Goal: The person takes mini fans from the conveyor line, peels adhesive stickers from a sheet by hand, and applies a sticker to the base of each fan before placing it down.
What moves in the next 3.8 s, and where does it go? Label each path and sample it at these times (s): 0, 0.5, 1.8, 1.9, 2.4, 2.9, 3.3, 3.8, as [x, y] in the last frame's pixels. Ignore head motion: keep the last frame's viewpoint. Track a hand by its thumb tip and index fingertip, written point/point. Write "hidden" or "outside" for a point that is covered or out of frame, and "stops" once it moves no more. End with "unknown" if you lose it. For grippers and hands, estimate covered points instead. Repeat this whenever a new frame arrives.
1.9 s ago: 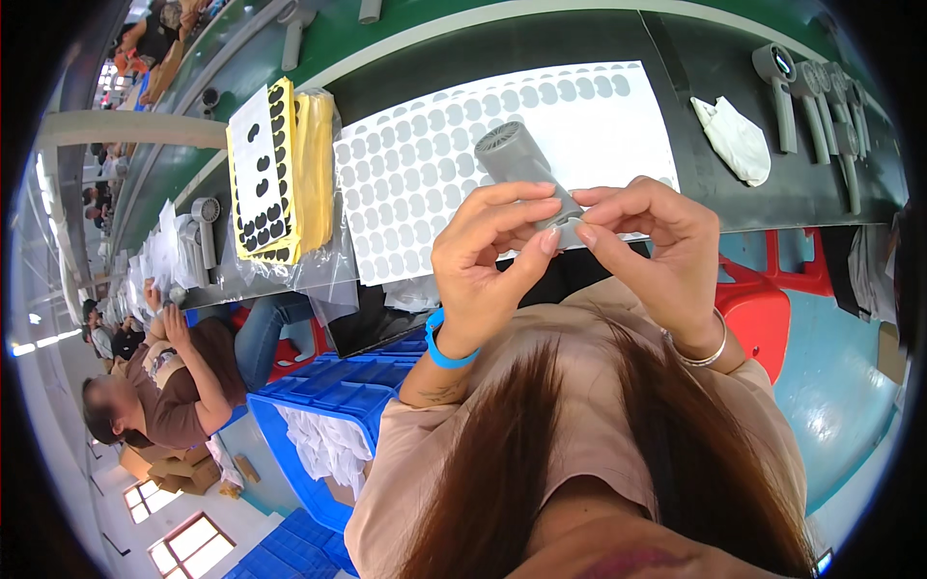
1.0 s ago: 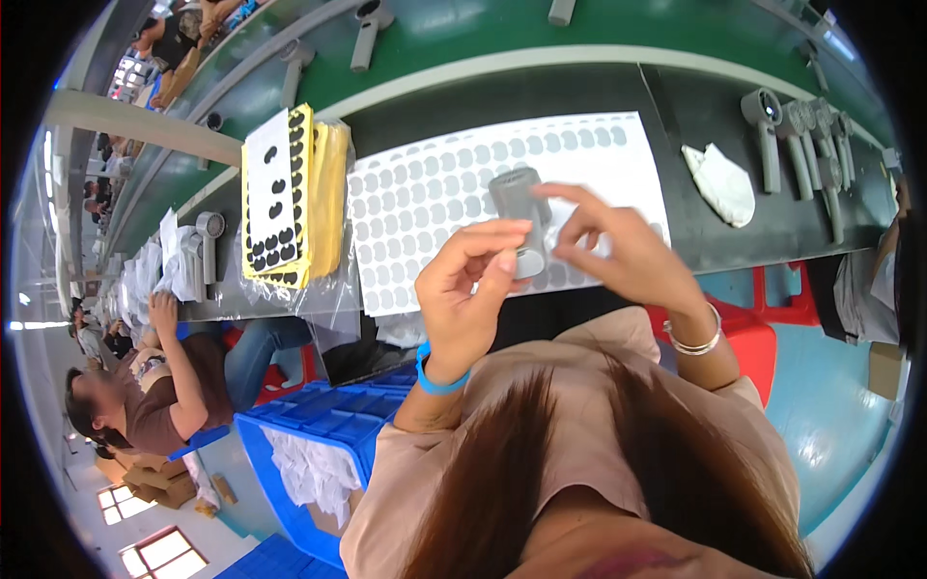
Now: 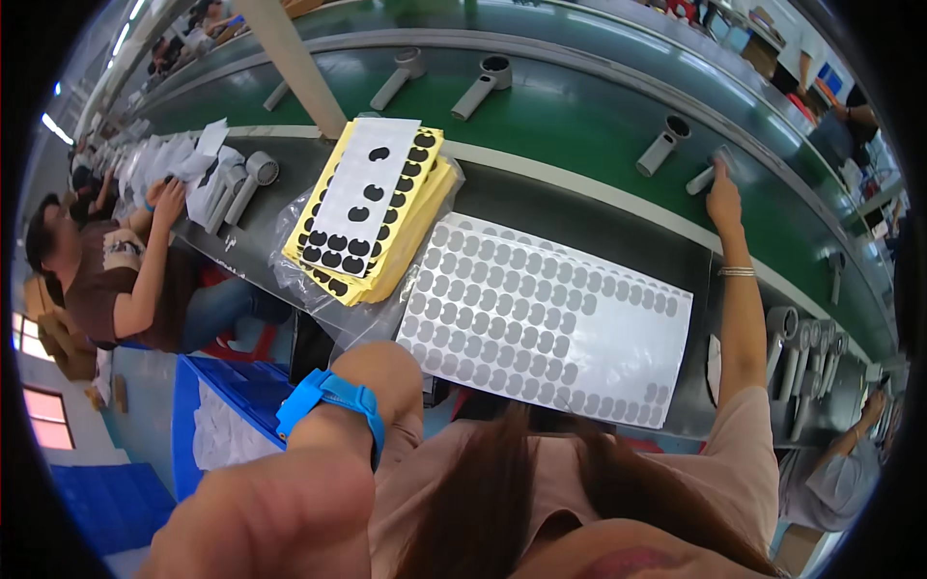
gray mini fan: [707, 174] [681, 167] stops
gray mini fan: [663, 145] [650, 139] [754, 325] [747, 326] [745, 338] stops
gray mini fan: [482, 87] [482, 87] [503, 56] [517, 64] [568, 315] [575, 328] [574, 339] [561, 379]
gray oval sticker: hidden hidden [670, 303] [670, 303] [670, 303] [670, 303] [681, 292] [681, 349]
right hand: [716, 186]/[718, 158] [641, 148]/[628, 137] [733, 364]/[738, 348] [727, 369]/[734, 355] [670, 311]/[671, 304] [676, 303]/[678, 297] [685, 294]/[684, 285] [677, 354]/[692, 334]

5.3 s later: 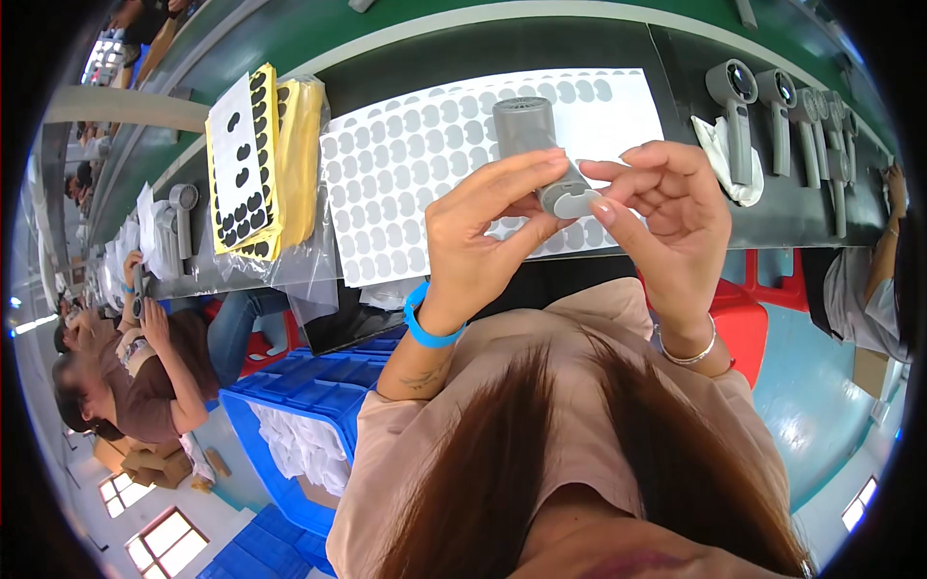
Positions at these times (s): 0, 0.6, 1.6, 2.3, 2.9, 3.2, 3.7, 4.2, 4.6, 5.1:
gray mini fan: [537, 152] [540, 150] [545, 148] [549, 151] [486, 128] [486, 10] outside stops
gray oval sticker: [577, 204] [578, 206] [577, 207] [584, 215] [522, 209] hidden hidden hidden hidden hidden
gray oval sticker: hidden hidden hidden hidden hidden hidden [652, 200] [652, 200] [650, 206] [654, 173]
left hand: [550, 218]/[559, 161] [558, 223]/[563, 167] [562, 218]/[569, 173] [571, 219]/[577, 179] [556, 213]/[543, 187] [482, 138]/[500, 93] [510, 184]/[516, 155] [603, 225]/[614, 169] [599, 232]/[605, 176] outside
right hand: [601, 206]/[623, 155] [601, 207]/[641, 165] [601, 207]/[643, 169] [605, 205]/[637, 172] [518, 130]/[488, 128] [501, 14]/[481, 9] outside [664, 200]/[666, 187] [671, 202]/[677, 197] [678, 173]/[690, 172]

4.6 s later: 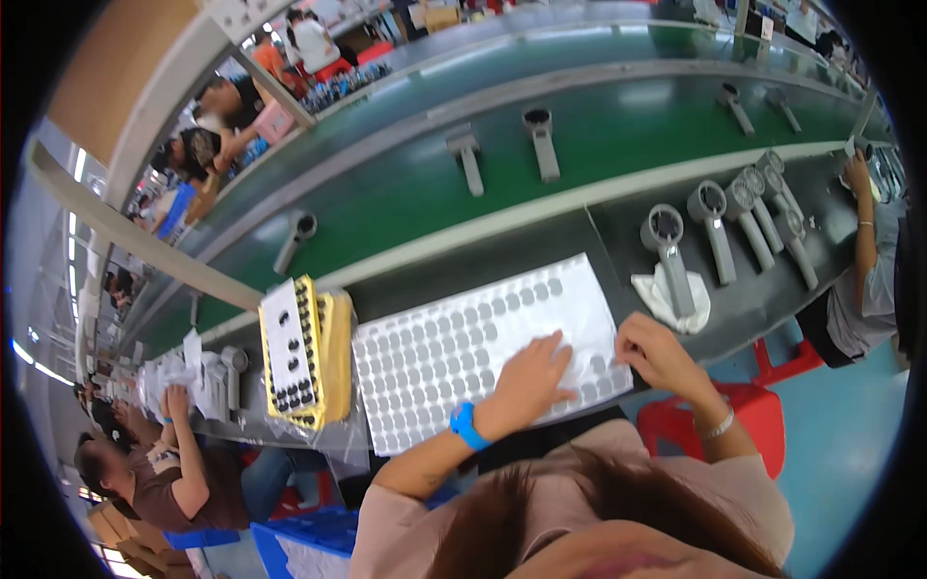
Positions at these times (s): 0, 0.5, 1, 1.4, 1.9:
gray mini fan: [542, 142] [542, 142] [498, 125] [479, 329] [488, 362]
gray oval sticker: [617, 359] [617, 329] [618, 328] [603, 344] [542, 379]
left hand: [570, 394]/[568, 349] [544, 168]/[518, 167] [492, 151]/[472, 146] [488, 341]/[474, 311] [519, 394]/[509, 361]
right hand: [624, 354]/[627, 349] [628, 327]/[637, 323] [629, 324]/[636, 318] [593, 348]/[599, 341] [540, 390]/[543, 373]

